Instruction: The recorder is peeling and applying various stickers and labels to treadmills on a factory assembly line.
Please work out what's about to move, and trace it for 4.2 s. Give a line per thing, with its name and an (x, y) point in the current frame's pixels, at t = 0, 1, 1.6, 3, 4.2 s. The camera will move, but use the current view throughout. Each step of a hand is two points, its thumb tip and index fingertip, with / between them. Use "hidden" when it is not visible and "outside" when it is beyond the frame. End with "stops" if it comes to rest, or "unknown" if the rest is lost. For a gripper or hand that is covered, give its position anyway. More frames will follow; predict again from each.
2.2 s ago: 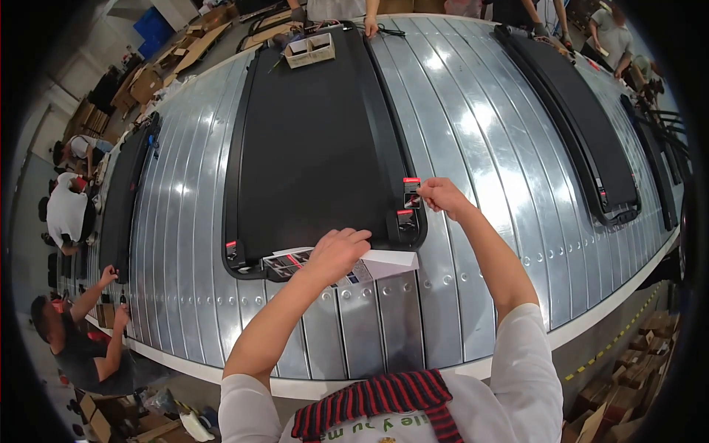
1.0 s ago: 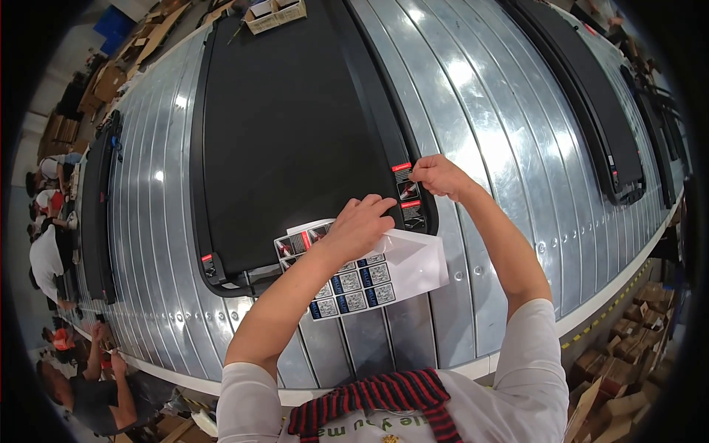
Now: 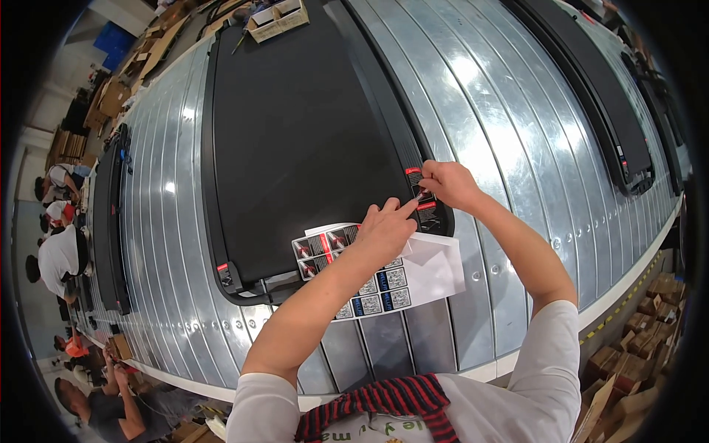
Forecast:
white sticker backing sheets: (382, 271) (382, 272) (382, 274) (326, 260) (185, 391)
red and black warning sticker: (417, 183) (420, 182) (420, 180) (436, 161) (436, 161)
left hand: (398, 237)/(404, 234) (401, 235)/(406, 232) (401, 236)/(405, 233) (283, 274)/(291, 261) (168, 399)/(175, 383)
right hand: (426, 182)/(432, 181) (426, 183)/(435, 186) (428, 178)/(436, 182) (432, 181)/(462, 167) (196, 392)/(192, 386)

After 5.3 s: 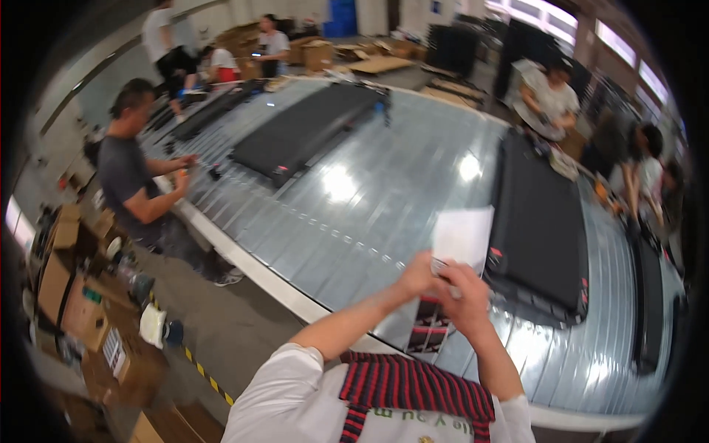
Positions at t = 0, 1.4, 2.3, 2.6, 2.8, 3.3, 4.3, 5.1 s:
white sticker backing sheets: (449, 271) (437, 292) (457, 266) (462, 266) (464, 265) (467, 270) (362, 228) (212, 268)
left hand: (445, 265)/(446, 260) (447, 288)/(447, 286) (468, 261)/(469, 261) (473, 259)/(475, 259) (476, 259)/(477, 259) (482, 261)/(482, 261) (338, 224)/(341, 222) (199, 265)/(204, 261)
right hand: (450, 278)/(453, 271) (513, 254)/(512, 258) (501, 249)/(502, 252) (501, 249)/(502, 252) (502, 250)/(502, 253) (501, 250)/(499, 253) (442, 249)/(444, 245) (228, 277)/(229, 268)

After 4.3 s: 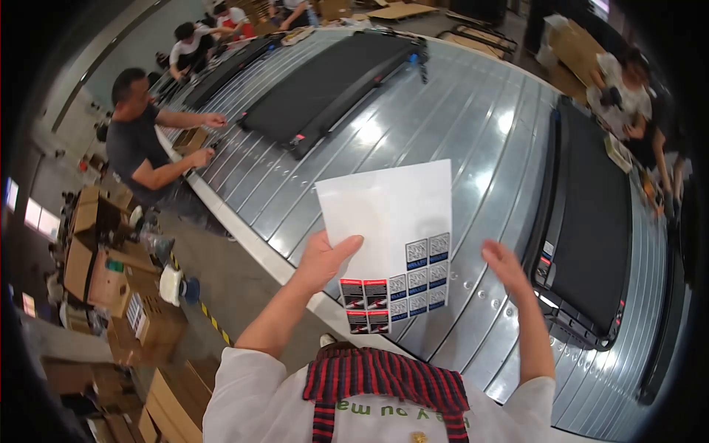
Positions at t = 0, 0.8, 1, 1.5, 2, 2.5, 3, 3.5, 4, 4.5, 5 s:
white sticker backing sheets: (390, 244) (217, 277) (207, 277) (202, 229) (215, 176) (232, 141) (247, 138) (249, 138) (238, 146) (251, 155) (265, 174)
left hand: (358, 240)/(363, 232) (202, 275)/(208, 268) (197, 272)/(204, 265) (192, 226)/(201, 222) (212, 181)/(221, 183) (225, 153)/(232, 157) (237, 151)/(244, 154) (240, 145)/(247, 141) (240, 156)/(249, 150) (247, 168)/(255, 165) (256, 169)/(263, 168)
right hand: (484, 257)/(487, 248) (234, 289)/(235, 276) (215, 279)/(218, 275) (210, 215)/(214, 211) (219, 201)/(222, 198) (232, 166)/(235, 166) (240, 161)/(243, 163) (241, 143)/(244, 143) (224, 152)/(225, 148) (231, 170)/(231, 164) (274, 149)/(275, 150)

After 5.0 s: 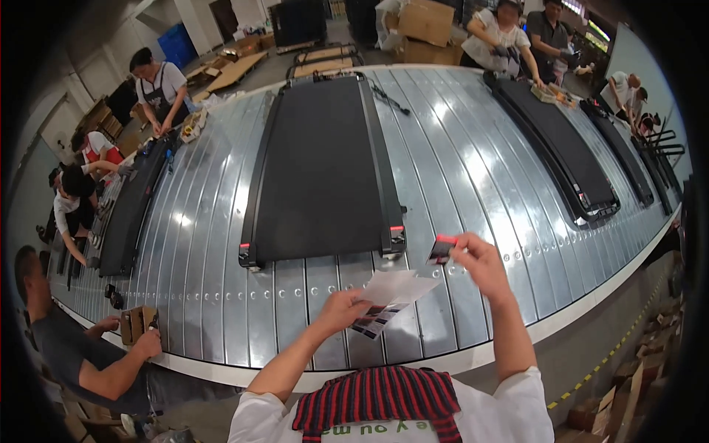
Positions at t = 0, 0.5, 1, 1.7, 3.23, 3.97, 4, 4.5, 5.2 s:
white sticker backing sheets: (388, 299) (382, 276) (377, 271) (374, 271) (372, 262) (255, 281) (245, 284) (165, 311) (180, 295)
red and black warning sticker: (442, 249) (402, 220) (393, 220) (394, 221) (396, 224) (398, 210) stops
left hand: (367, 304)/(371, 295) (375, 265)/(380, 261) (375, 250)/(378, 247) (377, 249)/(381, 246) (375, 244)/(374, 242) (239, 298)/(246, 278) (232, 303)/(239, 282) (165, 326)/(177, 305) (193, 302)/(200, 295)
right hand: (451, 254)/(453, 255) (408, 217)/(409, 220) (397, 216)/(399, 218) (398, 216)/(400, 219) (393, 207)/(409, 208) (277, 281)/(283, 265) (269, 284)/(274, 264) (177, 325)/(179, 317) (170, 311)/(166, 307)

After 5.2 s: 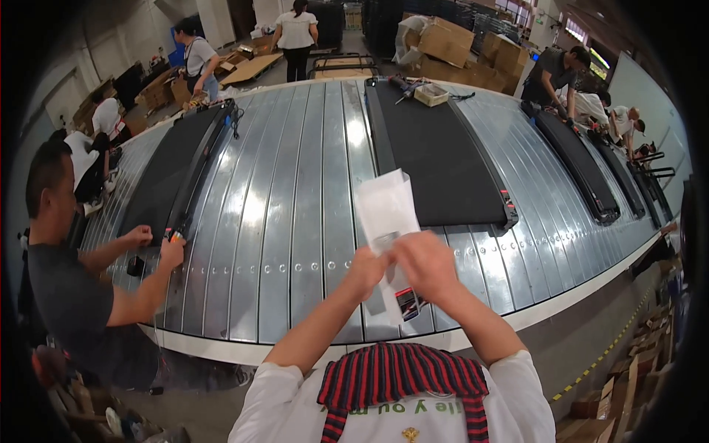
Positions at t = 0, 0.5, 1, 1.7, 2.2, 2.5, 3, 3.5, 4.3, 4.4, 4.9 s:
white sticker backing sheets: (391, 238) (421, 244) (393, 269) (379, 260) (380, 261) (378, 258) (380, 242) (383, 243) (358, 257) (361, 268) (333, 317)
blue and white QR code sticker: hidden (397, 269) (427, 218) (393, 200) (390, 205) (392, 206) (392, 205) (393, 203) (395, 206) (395, 205) hidden
left hand: (390, 252)/(391, 245) (411, 267)/(411, 262) (383, 268)/(377, 266) (378, 252)/(379, 251) (380, 250)/(382, 249) (378, 246)/(380, 245) (379, 230)/(382, 228) (386, 226)/(385, 225) (363, 257)/(364, 255) (352, 274)/(359, 269) (313, 326)/(315, 326)
right hand: (402, 252)/(403, 244) (415, 264)/(408, 254) (441, 222)/(440, 224) (401, 201)/(402, 204) (397, 206)/(398, 209) (399, 206)/(399, 208) (399, 206)/(400, 208) (398, 205)/(399, 207) (401, 208)/(406, 208) (404, 206)/(410, 200) (396, 214)/(397, 202)

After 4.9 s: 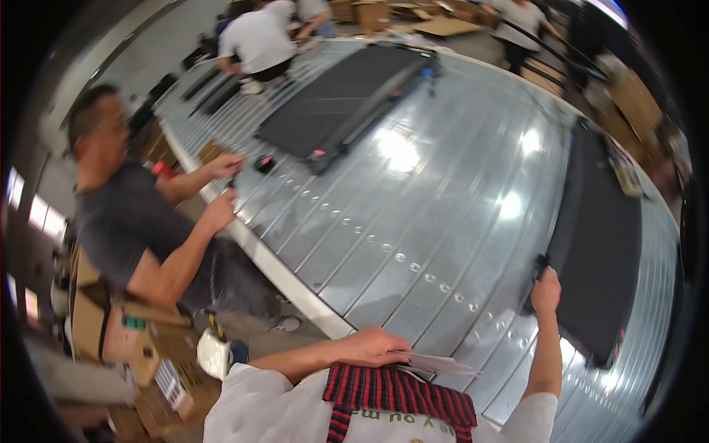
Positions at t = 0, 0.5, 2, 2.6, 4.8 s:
white sticker backing sheets: (427, 362) (374, 390) (145, 332) (132, 293) (73, 306)
left hand: (404, 360)/(405, 356) (348, 398)/(353, 392) (142, 347)/(146, 343) (126, 307)/(127, 305) (71, 304)/(73, 309)
right hand: (537, 281)/(545, 270) (513, 280)/(522, 263) (224, 359)/(227, 355) (184, 309)/(188, 306) (96, 217)/(96, 218)

